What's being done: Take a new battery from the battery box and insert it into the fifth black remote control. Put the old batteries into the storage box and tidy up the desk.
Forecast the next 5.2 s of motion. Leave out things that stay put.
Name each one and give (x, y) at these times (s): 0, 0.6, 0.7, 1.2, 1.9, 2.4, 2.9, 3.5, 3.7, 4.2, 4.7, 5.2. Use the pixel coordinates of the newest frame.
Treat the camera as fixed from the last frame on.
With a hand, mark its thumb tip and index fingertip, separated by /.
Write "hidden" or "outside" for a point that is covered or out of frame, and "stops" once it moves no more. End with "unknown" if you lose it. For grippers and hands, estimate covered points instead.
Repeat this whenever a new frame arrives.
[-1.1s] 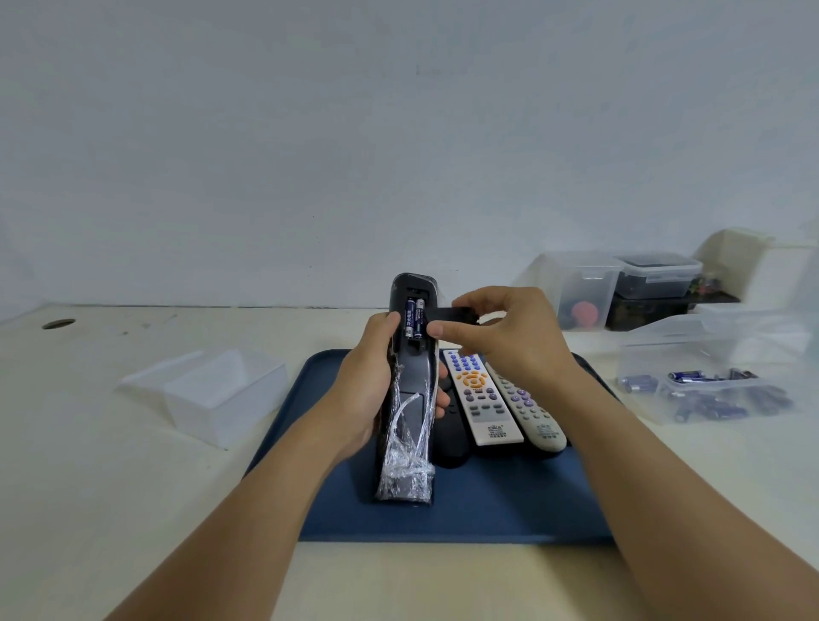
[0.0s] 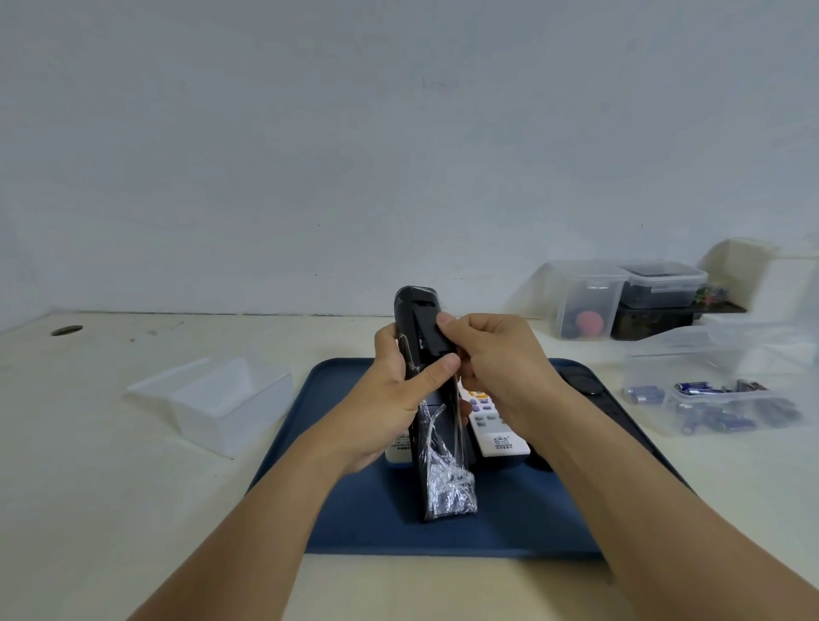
black remote in plastic wrap: (434, 403) (439, 408) (436, 407) (433, 407) (446, 408) (434, 405) (404, 380) (345, 419) (341, 427) (350, 458) (353, 410) (353, 410)
left hand: (450, 357)/(434, 329) (450, 354)/(435, 328) (449, 355)/(438, 329) (450, 351)/(440, 326) (451, 338)/(456, 336) (443, 340)/(447, 332) (434, 338)/(435, 315) (316, 404)/(348, 389) (336, 397)/(347, 392) (393, 392)/(396, 388) (500, 376)/(501, 346) (698, 439)/(684, 362)
right hand: (440, 316)/(444, 346) (443, 317)/(466, 356) (441, 317)/(461, 355) (441, 308)/(474, 351) (440, 306)/(432, 335) (437, 307)/(436, 340) (430, 305)/(430, 307) (350, 443)/(355, 415) (353, 486)/(342, 439) (417, 369)/(409, 360) (639, 314)/(636, 285) (719, 424)/(682, 365)

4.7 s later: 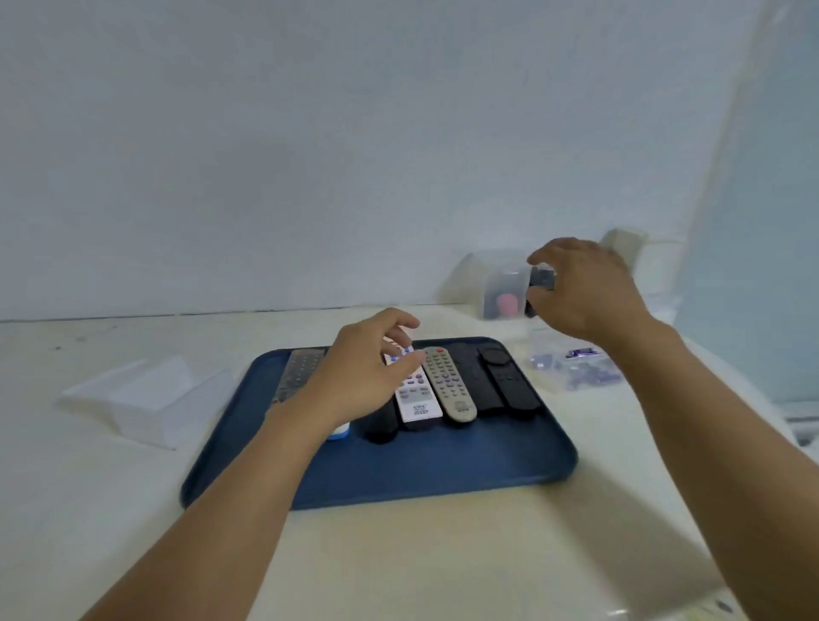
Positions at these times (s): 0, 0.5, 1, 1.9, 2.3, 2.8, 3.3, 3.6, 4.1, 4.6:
clear battery box with hinged lid: (582, 360) (592, 362) (595, 355) (521, 364) stops
white translucent storage box with hinged lid: (166, 403) (166, 403) (166, 403) (195, 413) (186, 428) (189, 426) (197, 416) (205, 413) (201, 408) (212, 393)
left hand: (421, 352)/(422, 326) (579, 391)/(572, 330) (588, 376)/(583, 330) (111, 410)/(105, 376) (89, 393)/(138, 374) (126, 407)/(152, 377) (149, 388)/(164, 366) (148, 386)/(178, 365) (142, 389)/(168, 369) (160, 378)/(178, 359)
right hand: (532, 293)/(532, 269) (596, 377)/(572, 333) (582, 375)/(573, 322) (193, 376)/(225, 373) (243, 398)/(184, 395) (149, 434)/(172, 374) (176, 418)/(172, 393) (198, 416)/(188, 385) (200, 407)/(212, 400) (226, 397)/(208, 384)

